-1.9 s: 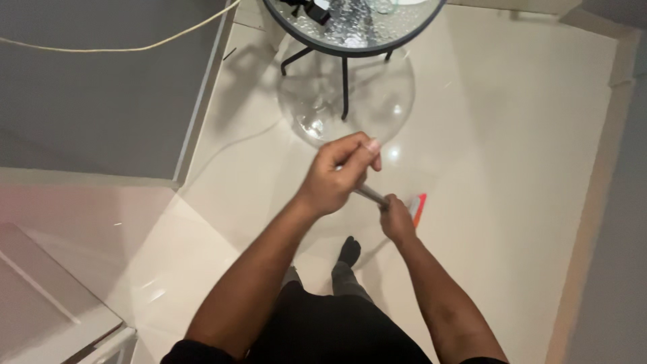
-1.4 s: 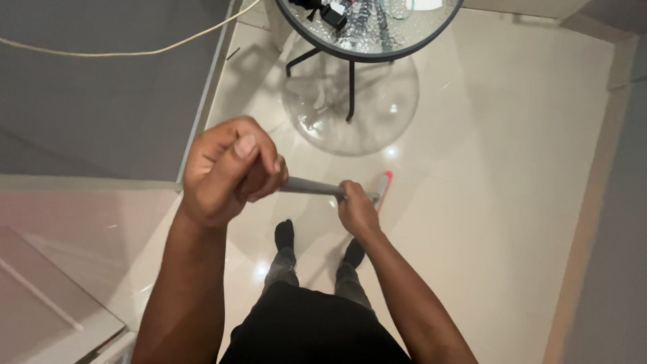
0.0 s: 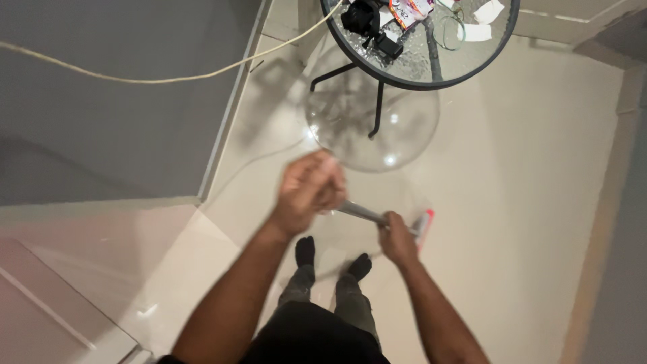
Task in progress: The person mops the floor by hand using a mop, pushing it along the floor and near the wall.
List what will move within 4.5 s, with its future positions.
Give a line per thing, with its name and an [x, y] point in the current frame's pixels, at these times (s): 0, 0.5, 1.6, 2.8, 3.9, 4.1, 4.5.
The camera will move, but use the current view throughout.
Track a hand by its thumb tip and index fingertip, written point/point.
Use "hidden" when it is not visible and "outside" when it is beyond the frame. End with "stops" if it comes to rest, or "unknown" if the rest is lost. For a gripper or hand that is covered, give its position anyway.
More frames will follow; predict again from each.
red-headed mop with gray handle: [384, 221] [366, 211] [358, 217] [290, 194] [284, 191] [247, 189] [291, 208]
left hand: [325, 162]/[336, 184] [317, 145]/[325, 166] [288, 173]/[292, 198] [189, 143]/[207, 155] [148, 121]/[181, 150] [35, 102]/[102, 138] [113, 160]/[161, 187]
right hand: [379, 223]/[383, 218] [361, 214]/[364, 212] [352, 220]/[354, 215] [304, 205]/[307, 198] [298, 202]/[299, 194] [259, 196]/[267, 191] [310, 217]/[313, 209]

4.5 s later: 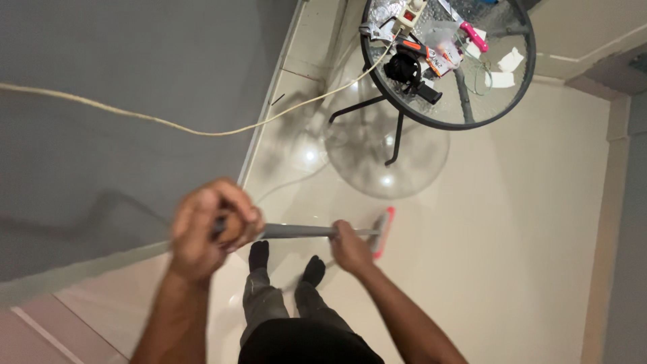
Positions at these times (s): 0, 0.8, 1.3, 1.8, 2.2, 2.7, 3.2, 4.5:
red-headed mop with gray handle: [332, 232] [220, 201] [289, 204] [182, 192] [227, 194] [203, 193] [307, 193] [339, 194]
left hand: [204, 195]/[244, 219] [8, 146]/[62, 179] [179, 141]/[200, 173] outside/[2, 187] [57, 136]/[87, 166] [25, 121]/[74, 144] [241, 166]/[250, 153] [327, 195]/[325, 188]
right hand: [333, 237]/[335, 229] [244, 211]/[250, 203] [309, 209]/[315, 204] [220, 201]/[224, 192] [266, 203]/[270, 194] [240, 200]/[245, 193] [304, 182]/[306, 186] [501, 215]/[448, 221]

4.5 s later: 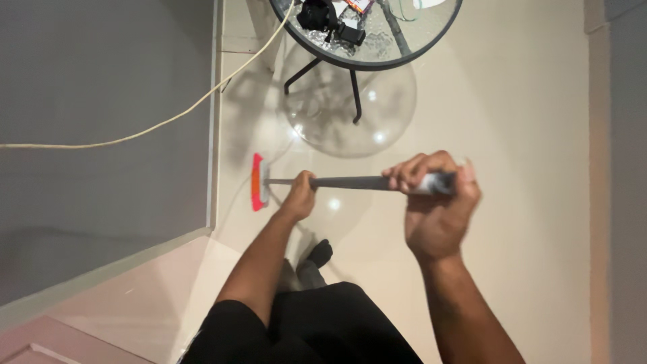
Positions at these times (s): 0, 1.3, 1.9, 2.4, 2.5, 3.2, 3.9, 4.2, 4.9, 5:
red-headed mop with gray handle: [317, 183] [352, 203] [314, 203] [376, 204] [389, 206] [318, 215] [457, 227] [443, 233] [433, 223] [463, 227]
left hand: [316, 182]/[312, 176] [348, 199]/[348, 191] [299, 205]/[300, 197] [354, 196]/[353, 188] [367, 198]/[365, 190] [299, 208]/[297, 202] [421, 216]/[421, 210] [405, 222]/[404, 217] [392, 212]/[394, 204] [422, 216]/[425, 209]
right hand: [471, 166]/[418, 189] [521, 212]/[477, 235] [451, 182]/[423, 198] [521, 195]/[511, 217] [545, 202]/[533, 226] [417, 214]/[408, 228] outside/[636, 256] [639, 222]/[630, 241] [588, 227]/[574, 248] [640, 240]/[625, 263]

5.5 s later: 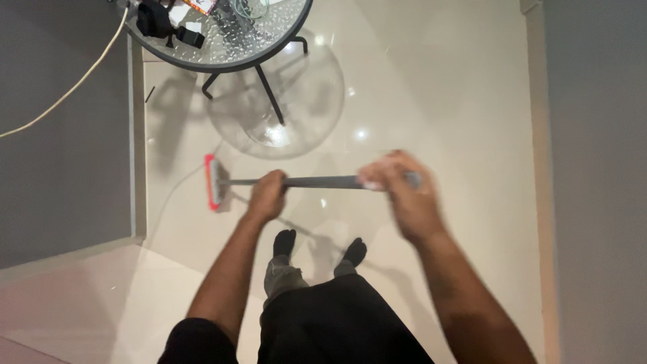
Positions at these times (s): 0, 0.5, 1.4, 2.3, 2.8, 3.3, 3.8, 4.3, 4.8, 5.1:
red-headed mop with gray handle: [287, 182] [315, 182] [318, 199] [384, 196] [357, 190] [451, 183] [366, 192] [462, 172] [425, 170] [407, 173]
left hand: [284, 186]/[284, 183] [310, 186]/[310, 181] [311, 201]/[308, 197] [363, 199]/[361, 195] [338, 191]/[338, 186] [420, 185]/[421, 180] [346, 193]/[345, 188] [433, 175]/[429, 172] [391, 176]/[386, 178] [377, 177]/[373, 171]
right hand: [387, 161]/[374, 181] [408, 157]/[399, 182] [405, 171]/[406, 195] [563, 175]/[540, 191] [463, 161]/[456, 188] outside/[636, 191] [457, 166]/[451, 189] [631, 138]/[620, 169] [597, 131]/[578, 145] [569, 145]/[538, 168]

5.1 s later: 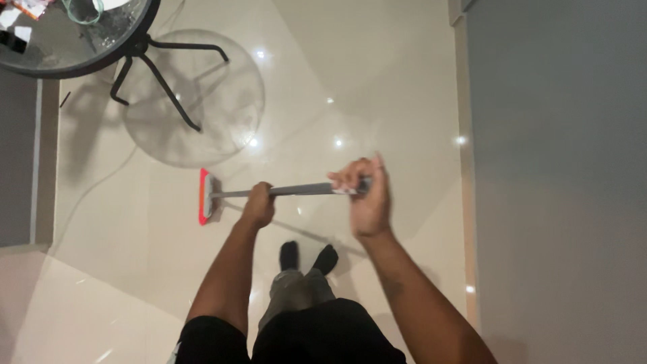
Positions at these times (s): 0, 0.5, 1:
red-headed mop with gray handle: [274, 191] [362, 199] [274, 203]
left hand: [275, 193]/[272, 188] [363, 200]/[357, 199] [278, 206]/[275, 202]
right hand: [379, 163]/[354, 187] [543, 170]/[516, 200] [382, 174]/[366, 182]

